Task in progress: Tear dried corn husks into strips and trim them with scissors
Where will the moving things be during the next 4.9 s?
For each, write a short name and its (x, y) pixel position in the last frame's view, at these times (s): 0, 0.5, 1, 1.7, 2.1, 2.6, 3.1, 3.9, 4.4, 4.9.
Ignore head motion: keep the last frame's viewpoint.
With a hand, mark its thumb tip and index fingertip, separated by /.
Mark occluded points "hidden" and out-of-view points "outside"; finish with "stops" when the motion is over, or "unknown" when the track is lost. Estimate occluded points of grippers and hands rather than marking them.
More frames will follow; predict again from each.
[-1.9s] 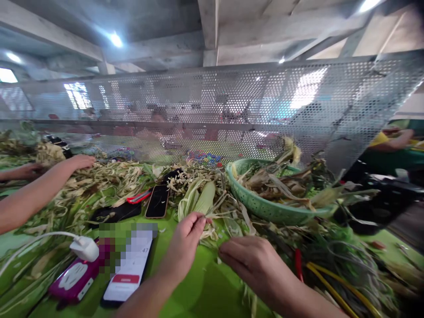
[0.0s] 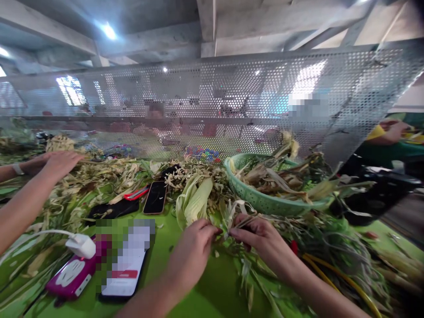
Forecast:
bunch of dried corn husk strips: (224, 233) (220, 244) (220, 252) (220, 243) (220, 250) (218, 254) (215, 256) (216, 262) (223, 267) (218, 264)
left hand: (214, 236)/(226, 234) (214, 236)/(217, 241) (221, 232)/(223, 241) (226, 243)/(225, 244) (222, 242)/(226, 242) (220, 236)/(218, 234) (218, 243)/(218, 236) (207, 235)/(217, 231) (209, 235)/(220, 234) (213, 233)/(221, 234)
right hand: (231, 228)/(234, 237) (228, 243)/(231, 250) (228, 240)/(230, 246) (227, 237)/(229, 247) (230, 230)/(226, 229) (228, 235)/(231, 240) (229, 235)/(221, 233) (225, 240)/(217, 236) (226, 233)/(216, 228) (226, 238)/(222, 237)

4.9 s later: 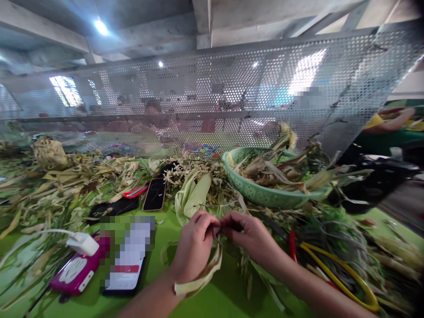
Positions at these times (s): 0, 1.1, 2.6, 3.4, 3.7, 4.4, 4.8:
bunch of dried corn husk strips: (217, 256) (212, 245) (215, 255) (213, 254) (214, 255) (219, 258) (219, 258)
left hand: (211, 227)/(220, 227) (207, 221)/(208, 225) (223, 230)/(222, 231) (221, 230)/(215, 223) (220, 230)/(216, 224) (222, 227)/(219, 224) (222, 228)/(218, 228)
right hand: (224, 230)/(220, 229) (232, 219)/(236, 225) (223, 221)/(225, 227) (223, 228)/(218, 225) (224, 228)/(224, 233) (226, 227)/(226, 232) (224, 227)/(222, 230)

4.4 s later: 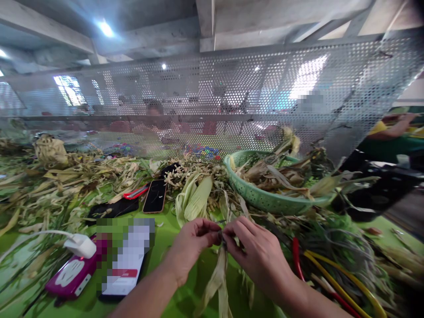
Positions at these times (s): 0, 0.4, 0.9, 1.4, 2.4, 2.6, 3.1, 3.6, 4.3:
bunch of dried corn husk strips: (221, 265) (220, 265) (212, 259) (207, 252) (221, 251) (219, 254) (214, 253) (224, 258) (233, 256)
left hand: (224, 232)/(221, 229) (224, 234)/(219, 233) (216, 229)/(213, 229) (208, 226)/(207, 225) (212, 222)/(215, 228) (210, 220)/(216, 225) (207, 215)/(208, 227) (216, 223)/(218, 231) (217, 226)/(213, 220)
right hand: (228, 233)/(227, 237) (226, 233)/(224, 236) (228, 239)/(229, 240) (230, 226)/(232, 228) (241, 216)/(246, 229) (237, 218)/(240, 230) (233, 219)/(243, 236) (223, 230)/(223, 229) (225, 232)/(227, 229)

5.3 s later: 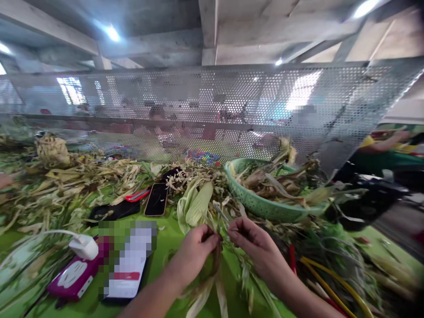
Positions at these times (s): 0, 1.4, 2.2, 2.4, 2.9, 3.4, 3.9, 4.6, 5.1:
bunch of dried corn husk strips: (216, 267) (214, 268) (215, 263) (216, 264) (219, 270) (217, 266) (219, 266) (208, 243) (216, 245)
red-handled scissors: (292, 258) (292, 258) (292, 309) (276, 302) (260, 288) (270, 279) (284, 271) (277, 247) (277, 247)
left hand: (223, 235)/(223, 238) (211, 227)/(211, 235) (208, 224)/(208, 232) (209, 224)/(209, 232) (212, 228)/(214, 234) (210, 226)/(211, 232) (209, 223)/(210, 228) (207, 219)/(208, 228) (210, 221)/(211, 224)
right hand: (231, 229)/(233, 234) (334, 269)/(306, 230) (276, 316)/(260, 272) (259, 309)/(245, 272) (233, 283)/(230, 268) (243, 275)/(242, 268) (279, 250)/(274, 242) (210, 241)/(214, 240) (219, 244)/(220, 246)

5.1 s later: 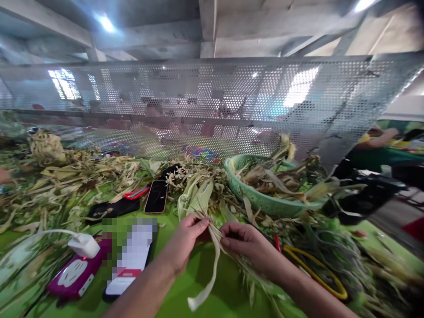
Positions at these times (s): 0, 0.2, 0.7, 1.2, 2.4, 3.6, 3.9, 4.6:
bunch of dried corn husk strips: (217, 242) (218, 240) (220, 243) (219, 257) (214, 256) (239, 253) (229, 220) (221, 218)
left hand: (211, 218)/(212, 220) (210, 217)/(210, 220) (216, 224)/(214, 226) (227, 237)/(228, 240) (223, 235)/(223, 238) (222, 235)/(224, 235) (212, 223)/(210, 236) (217, 224)/(218, 236)
right hand: (221, 241)/(221, 242) (223, 242)/(221, 241) (225, 238)/(221, 233) (225, 232)/(228, 233) (231, 222)/(231, 228) (229, 235)/(225, 236) (260, 203)/(248, 200) (241, 220)/(236, 224)

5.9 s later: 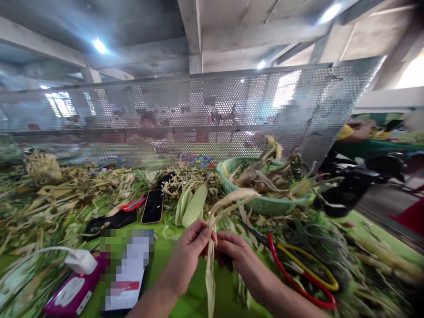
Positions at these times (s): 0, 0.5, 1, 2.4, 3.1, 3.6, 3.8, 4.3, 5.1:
bunch of dried corn husk strips: (212, 230) (215, 237) (220, 242) (213, 241) (216, 240) (216, 237) (219, 237) (218, 238) (219, 243)
left hand: (213, 229)/(215, 241) (217, 233)/(218, 243) (221, 239)/(221, 250) (211, 229)/(214, 241) (214, 233)/(219, 229) (212, 231)/(217, 226) (215, 235)/(221, 230) (213, 232)/(218, 240) (213, 239)/(213, 248)
right hand: (214, 244)/(216, 255) (230, 220)/(228, 219) (214, 236)/(214, 255) (228, 221)/(225, 218) (229, 219)/(225, 213) (229, 217)/(227, 221) (228, 220)/(229, 229) (223, 227)/(222, 232) (221, 232)/(221, 232)

